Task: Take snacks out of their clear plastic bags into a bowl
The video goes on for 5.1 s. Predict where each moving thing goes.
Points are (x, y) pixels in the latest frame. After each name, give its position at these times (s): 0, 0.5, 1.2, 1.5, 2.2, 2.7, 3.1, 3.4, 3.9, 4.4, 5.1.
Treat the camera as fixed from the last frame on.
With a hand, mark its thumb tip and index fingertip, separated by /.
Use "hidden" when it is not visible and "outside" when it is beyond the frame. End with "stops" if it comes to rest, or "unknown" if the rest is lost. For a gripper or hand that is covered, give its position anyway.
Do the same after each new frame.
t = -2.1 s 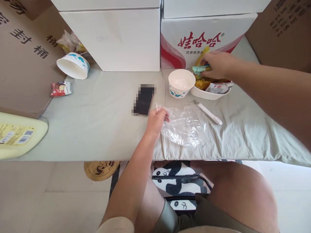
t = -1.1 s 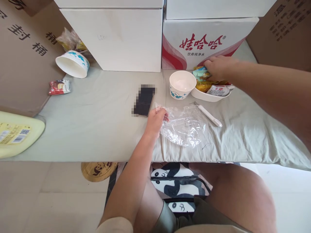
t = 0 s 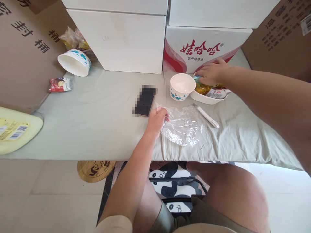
clear plastic bag: (181, 126) (176, 126) (172, 128) (171, 129) (180, 133) (182, 130) (178, 132) (176, 131) (176, 140) (202, 168) (186, 126)
green snack packet: (198, 80) (208, 78) stops
left hand: (166, 113)/(167, 116) (165, 113)/(166, 116) (148, 110)/(149, 113) (141, 111)/(138, 109) (163, 141)/(164, 140) (148, 122)/(145, 122) (147, 121)/(147, 123) (148, 125)/(147, 127) (150, 126)/(151, 124) (181, 133)/(176, 128) (180, 124)/(177, 122)
right hand: (199, 78)/(197, 74) (189, 128)/(186, 117) (195, 143)/(193, 146) (196, 144)/(190, 141) (199, 136)/(197, 136) (216, 122)/(215, 125) (205, 130)/(206, 122) (203, 129)/(200, 121) (201, 145)/(195, 125) (193, 152)/(189, 142) (198, 131)/(192, 125)

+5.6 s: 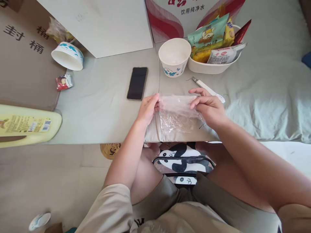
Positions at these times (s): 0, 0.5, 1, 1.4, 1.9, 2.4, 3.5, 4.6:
clear plastic bag: (179, 113) (173, 111) (177, 101) (177, 106) (187, 94) (189, 102) hidden hidden
white paper cup with blue print: (174, 57) (174, 57) (174, 57) (174, 57) (174, 57) (174, 57) (179, 59) (179, 62)
white oval bowl of snacks: (214, 60) (214, 60) (214, 60) (214, 60) (214, 60) (214, 60) (214, 60) (242, 65)
left hand: (161, 92)/(160, 104) (165, 108)/(159, 93) (168, 107)/(167, 100) (163, 105)/(159, 105) (185, 103)/(177, 96) (196, 98)/(180, 104) (183, 61)/(188, 51) (175, 72)/(173, 75)
right hand: (194, 105)/(190, 109) (185, 107)/(189, 87) (188, 100)/(189, 98) (191, 101)/(196, 103) (190, 102)/(195, 103) (194, 99)/(197, 91) (189, 97)/(183, 94) (259, 75)/(255, 72)

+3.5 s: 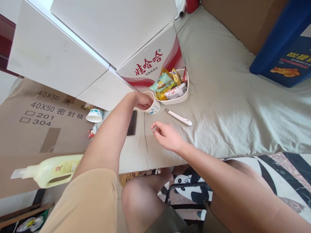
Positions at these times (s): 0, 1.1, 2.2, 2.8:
white paper cup with blue print: (151, 103) (152, 105) (206, 43) (188, 37)
white oval bowl of snacks: (173, 93) (195, 95) (225, 80) (207, 59)
left hand: (154, 103)/(154, 98) (149, 114)/(151, 114) (185, 66)/(194, 56) (171, 150)/(177, 153)
right hand: (155, 133)/(150, 132) (210, 100)/(211, 95) (230, 100)/(227, 95) (198, 85)/(204, 76)

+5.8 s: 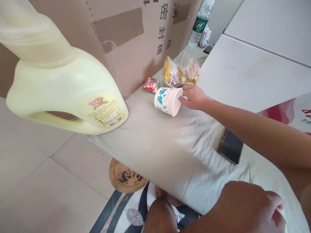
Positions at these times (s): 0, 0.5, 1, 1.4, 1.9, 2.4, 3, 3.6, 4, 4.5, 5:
white paper cup with blue print: (168, 101) (278, 64) outside (289, 134) stops
clear plastic bowl: (181, 76) (204, 97) outside outside outside stops
yellow snack packet: hidden hidden (218, 102) (218, 102) (218, 102) (222, 106) outside (310, 188) (302, 178) (288, 164) outside
clear plastic bag: hidden hidden (218, 100) (218, 100) (218, 100) (220, 104) outside (301, 186) (295, 176) (283, 163) (308, 199)
small yellow snack in clear wrap: (170, 71) (182, 80) (194, 89) stops
left hand: (278, 216)/(277, 209) outside outside outside outside outside outside/(304, 215) outside/(298, 176) outside/(284, 166) outside/(274, 147) outside/(302, 180)
right hand: (179, 98)/(179, 100) (242, 98)/(242, 100) outside outside (269, 138)/(258, 121) (222, 120)/(221, 100) outside outside outside outside/(302, 196) outside

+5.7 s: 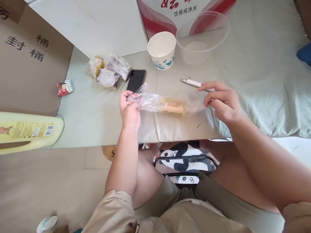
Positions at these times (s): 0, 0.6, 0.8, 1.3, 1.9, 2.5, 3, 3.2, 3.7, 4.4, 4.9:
yellow snack packet: (173, 106) (171, 112) (167, 104) (179, 112) (207, 31) (192, 39) stops
clear plastic bag: (163, 104) (162, 115) (163, 112) (157, 116) (159, 103) (157, 102) (166, 113) (170, 116) (169, 115) (175, 101) (172, 103)
left hand: (140, 100)/(132, 95) (144, 98)/(140, 107) (148, 94)/(150, 97) (150, 122)/(151, 85) (134, 100)/(125, 90) (138, 94)/(128, 91) (150, 105)/(146, 98) (158, 114)/(157, 113) (164, 122)/(161, 115) (149, 112)/(141, 112) (144, 104)/(137, 95)
right hand: (208, 100)/(205, 108) (182, 130)/(173, 128) (183, 119)/(173, 107) (174, 117)/(167, 102) (211, 46)/(213, 49) (182, 113)/(176, 108) (193, 129)/(198, 130) (193, 130)/(197, 131) (193, 126)/(198, 128) (211, 90)/(208, 83) (206, 92)/(204, 87)

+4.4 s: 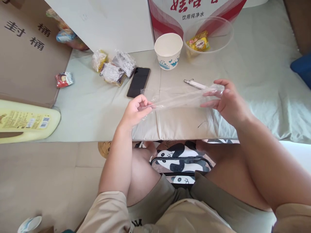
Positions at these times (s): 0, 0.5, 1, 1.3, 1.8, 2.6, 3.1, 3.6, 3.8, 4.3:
clear plastic bag: (180, 99) (177, 101) (184, 106) (178, 112) (183, 118) (185, 117) (183, 117) (178, 132) (189, 117) (198, 115)
left hand: (152, 109)/(144, 108) (149, 100)/(142, 91) (157, 97)/(158, 95) (155, 108)/(151, 98) (166, 121)/(164, 115) (162, 113)/(159, 107) (160, 109)/(161, 110) (183, 117)/(179, 119) (160, 92)/(163, 91) (170, 108)/(166, 101)
right hand: (214, 91)/(212, 85) (209, 93)/(207, 88) (207, 96)/(206, 82) (209, 97)/(206, 86) (208, 101)/(202, 92) (216, 103)/(206, 96) (212, 114)/(201, 101) (188, 124)/(181, 114) (191, 111)/(195, 117) (190, 102)/(199, 112)

